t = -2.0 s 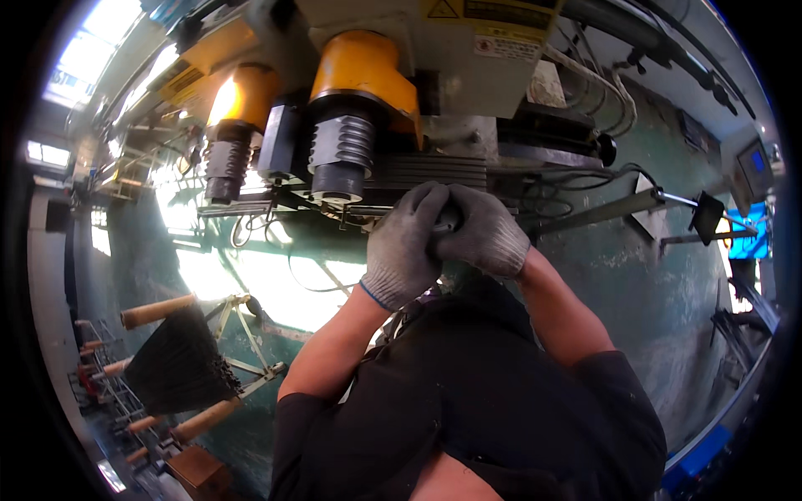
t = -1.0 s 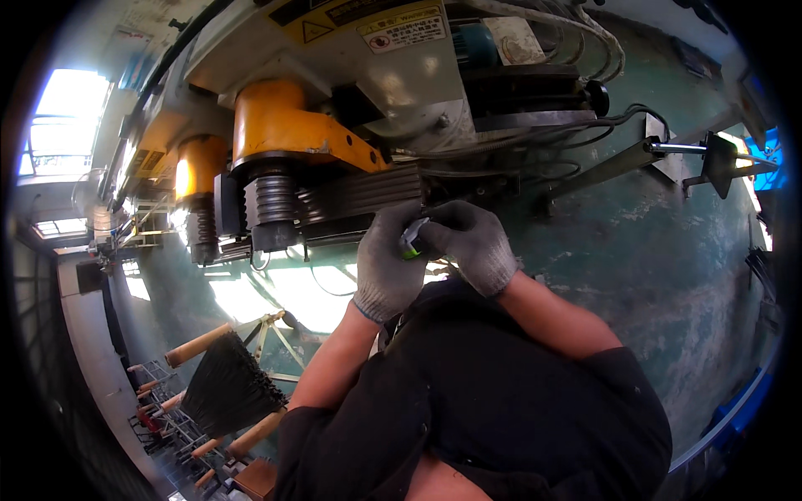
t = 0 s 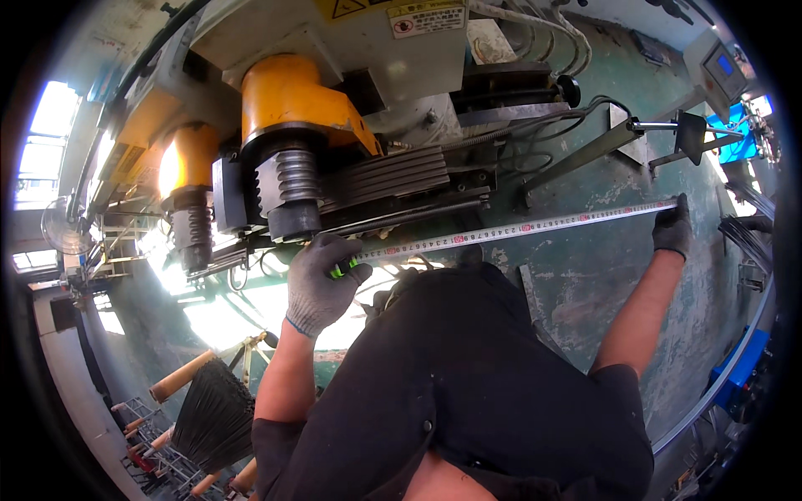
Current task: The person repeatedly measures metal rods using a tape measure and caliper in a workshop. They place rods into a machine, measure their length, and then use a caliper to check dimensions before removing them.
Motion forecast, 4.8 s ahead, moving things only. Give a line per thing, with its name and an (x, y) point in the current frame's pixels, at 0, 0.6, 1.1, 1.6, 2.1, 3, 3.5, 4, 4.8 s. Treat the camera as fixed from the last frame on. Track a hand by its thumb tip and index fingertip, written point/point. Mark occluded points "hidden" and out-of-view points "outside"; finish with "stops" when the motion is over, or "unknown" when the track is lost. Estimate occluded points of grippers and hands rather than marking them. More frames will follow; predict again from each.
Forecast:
green and grey tape measure: (343, 267) (346, 259) (336, 247) (327, 237) (334, 229) (330, 231) (325, 228) (327, 228) hidden
left hand: (365, 269)/(360, 249) (361, 240)/(360, 234) (347, 231)/(343, 223) (337, 220)/(331, 205) (340, 219)/(333, 208) (336, 222)/(329, 223) (326, 217)/(322, 223) (325, 219)/(318, 218) (397, 187)/(395, 179)
right hand: (682, 196)/(679, 198) (560, 170)/(563, 163) (632, 153)/(625, 153) (636, 146)/(634, 147) (639, 146)/(635, 145) (644, 148)/(635, 148) (645, 148)/(638, 151) (646, 147)/(639, 150) (498, 170)/(489, 179)

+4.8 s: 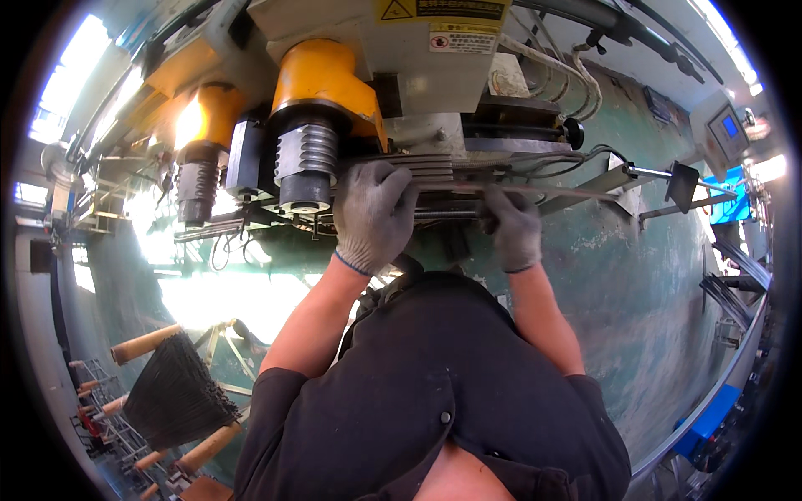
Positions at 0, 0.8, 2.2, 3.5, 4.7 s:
silver hex key: hidden hidden (656, 166) (640, 168) (636, 170)
left hand: (404, 187)/(404, 178) (388, 174)/(382, 145) (680, 195)/(664, 167) (666, 197)/(658, 175) (669, 196)/(661, 174)
right hand: (497, 188)/(487, 195) (541, 267)/(531, 269) (659, 165)/(653, 162) (642, 170)/(641, 168) (631, 162)/(631, 163)

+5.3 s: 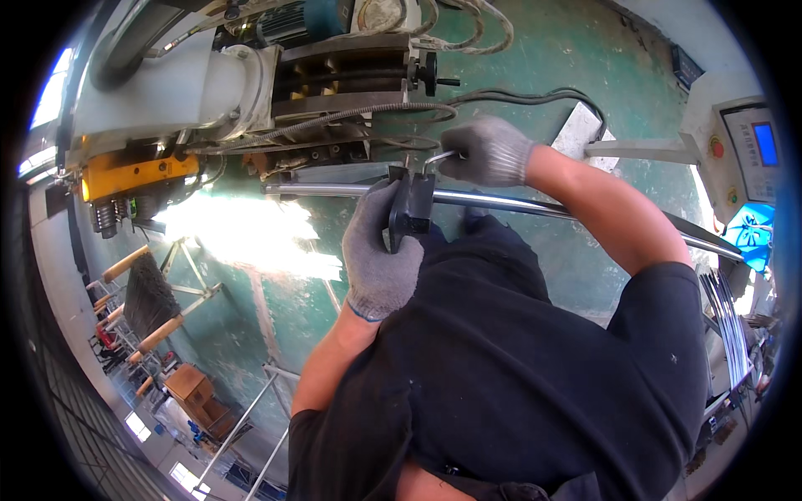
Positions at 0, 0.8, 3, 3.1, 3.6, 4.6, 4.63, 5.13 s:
green and grey tape measure: hidden hidden hidden hidden hidden (156, 246) (155, 245) (142, 237)
black metal stop plate with clamp block: (410, 208) (405, 218) hidden hidden (309, 245) stops
left hand: (406, 233)/(402, 188) (418, 239)/(400, 187) (155, 235)/(146, 214) (155, 244)/(148, 225) (160, 261)/(157, 248) (160, 257)/(161, 240) (158, 256)/(159, 240) (146, 236)/(146, 233)
right hand: (449, 164)/(454, 157) (473, 188)/(472, 157) (157, 219)/(149, 201) (157, 235)/(149, 214) (155, 258)/(150, 240) (233, 263)/(235, 264) (258, 274)/(259, 274) (205, 253)/(209, 239)

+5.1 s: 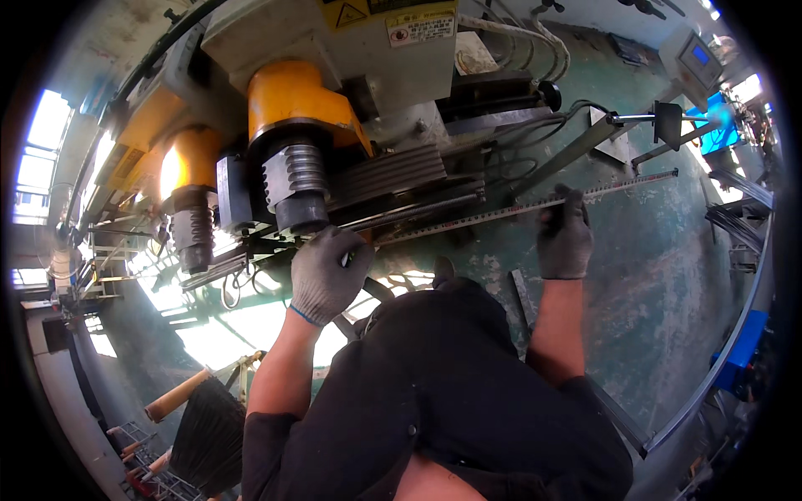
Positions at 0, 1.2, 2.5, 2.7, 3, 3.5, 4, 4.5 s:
green and grey tape measure: (347, 258) (311, 238) (307, 238) (305, 235) (307, 235) (310, 235) (335, 252) hidden
left hand: (367, 250)/(362, 247) (324, 224)/(315, 221) (316, 230)/(308, 231) (312, 224)/(303, 223) (317, 222)/(307, 222) (320, 224)/(310, 225) (348, 240)/(341, 239) (406, 167)/(397, 165)
right hand: (578, 188)/(559, 185) (617, 134)/(606, 134) (622, 137)/(615, 142) (621, 135)/(614, 141) (618, 135)/(610, 141) (615, 135)/(608, 140) (613, 144)/(601, 144) (468, 225)/(462, 233)

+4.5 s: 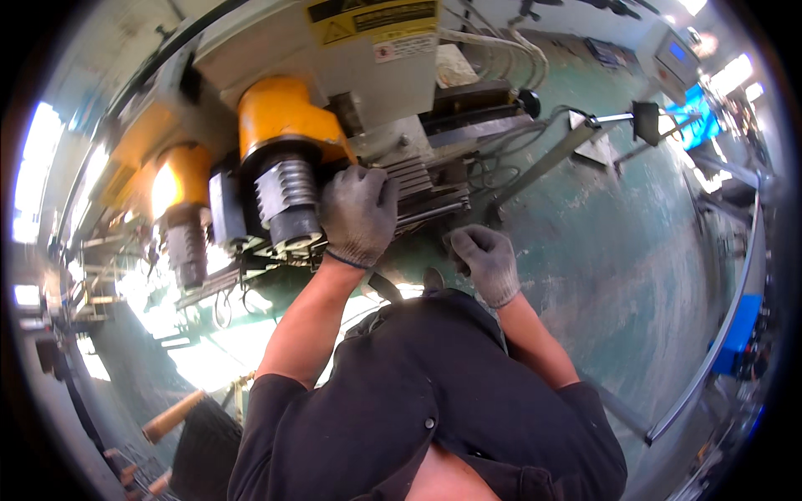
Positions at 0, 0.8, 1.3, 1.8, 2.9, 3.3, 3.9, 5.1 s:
silver hex key: hidden hidden hidden (615, 111) (598, 120) stops
left hand: (391, 181)/(383, 180) (438, 173)/(426, 146) (603, 157)/(594, 142) (628, 135)/(615, 114) (631, 142)/(618, 121) stops
right hand: (454, 233)/(448, 241) (572, 248)/(564, 252) (657, 158)/(653, 160) (620, 108)/(616, 108) (603, 119)/(598, 119) (590, 115)/(589, 117) (591, 113)/(591, 113) (597, 121)/(595, 121)

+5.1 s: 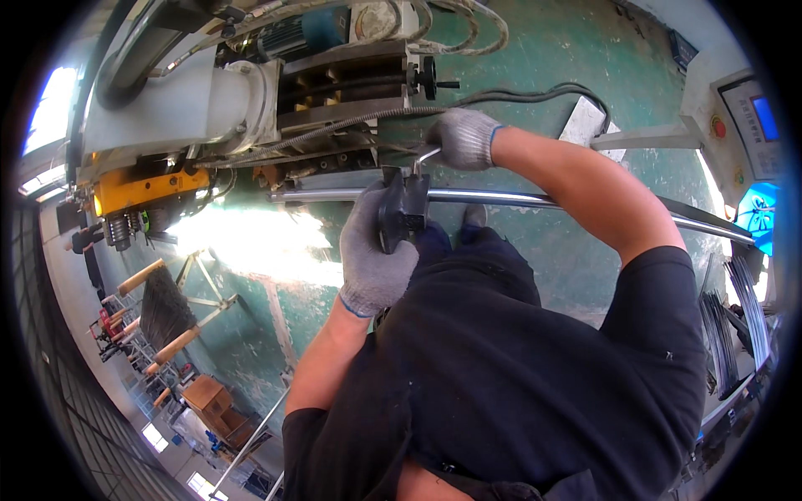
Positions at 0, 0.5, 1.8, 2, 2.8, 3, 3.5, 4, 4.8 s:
green and grey tape measure: (144, 221) (144, 221) (144, 221) (144, 221) (144, 221) (144, 221) (149, 217) (154, 237) (163, 271)
black metal stop plate with clamp block: (402, 209) (402, 210) (390, 216) (380, 231) (345, 257) (345, 257) hidden hidden hidden
left hand: (397, 238)/(392, 180) (402, 236)/(399, 192) (423, 193)/(419, 170) (426, 213)/(414, 172) (267, 294)/(264, 283) (237, 297)/(230, 288) (167, 256)/(156, 248) (154, 243)/(149, 227) (170, 279)/(165, 262)
right hand: (428, 158)/(441, 152) (451, 160)/(452, 155) (489, 188)/(496, 152) (495, 179)/(499, 140) (235, 243)/(225, 229) (196, 257)/(180, 243) (158, 218)/(144, 204) (161, 235)/(149, 214) (174, 266)/(169, 255)

